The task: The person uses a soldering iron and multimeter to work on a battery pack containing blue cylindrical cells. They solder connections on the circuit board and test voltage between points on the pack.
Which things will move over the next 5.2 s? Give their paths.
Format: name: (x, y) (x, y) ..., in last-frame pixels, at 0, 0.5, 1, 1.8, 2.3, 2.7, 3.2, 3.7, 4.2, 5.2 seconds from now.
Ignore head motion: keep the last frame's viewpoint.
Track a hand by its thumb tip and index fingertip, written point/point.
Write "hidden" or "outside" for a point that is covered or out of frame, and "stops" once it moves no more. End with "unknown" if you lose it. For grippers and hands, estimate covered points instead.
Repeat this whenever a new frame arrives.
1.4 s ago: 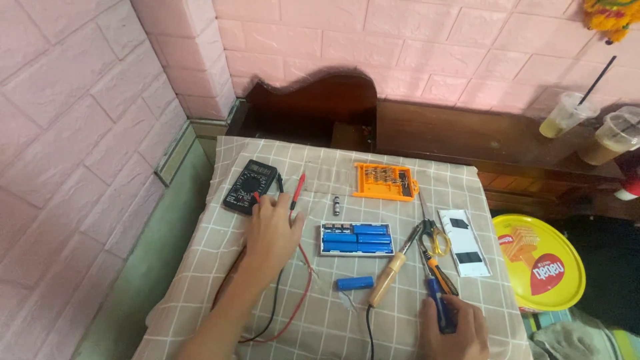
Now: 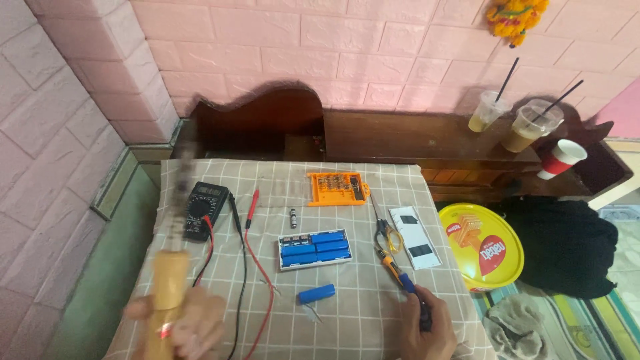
wooden-handled soldering iron: (171, 270) (213, 239) (243, 245) (237, 270) (234, 251) (232, 246) (240, 255) (242, 254) (247, 258) (249, 258)
blue-handled screwdriver: (411, 288) (403, 283) (389, 233) (357, 257) (358, 247) (358, 245) (359, 245) (337, 242) (326, 252) (317, 252)
left hand: (145, 309)/(191, 321) (172, 261)/(190, 248) (212, 234)/(231, 239) (214, 262)/(222, 260) (212, 237)/(220, 239) (212, 230)/(222, 228) (220, 245)/(226, 237) (225, 243)/(228, 236) (235, 248)/(232, 241) (238, 244)/(234, 241)
right hand: (411, 297)/(420, 289) (407, 294)/(422, 284) (408, 228)/(398, 225) (349, 254)/(370, 257) (354, 237)/(380, 237) (357, 235)/(384, 237) (356, 233)/(385, 236) (339, 236)/(364, 233) (318, 255)/(338, 246) (307, 249)/(327, 240)

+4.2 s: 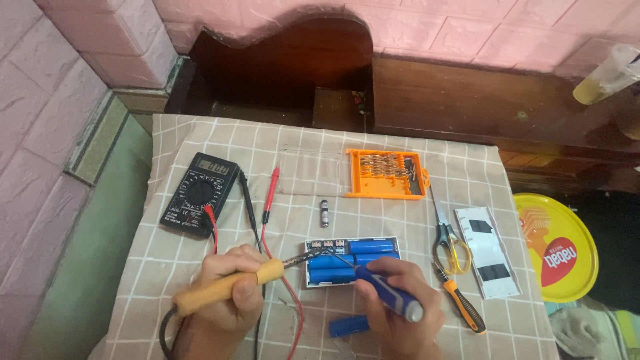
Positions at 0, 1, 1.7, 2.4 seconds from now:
blue-handled screwdriver: (374, 281) (366, 288) (397, 275) (389, 265)
left hand: (250, 285)/(246, 264) (254, 274)/(249, 262) (256, 262)/(249, 257) (250, 258)/(247, 257)
right hand: (362, 281)/(393, 277) (351, 280)/(382, 272) (396, 275)/(401, 272) (380, 259)/(387, 257)

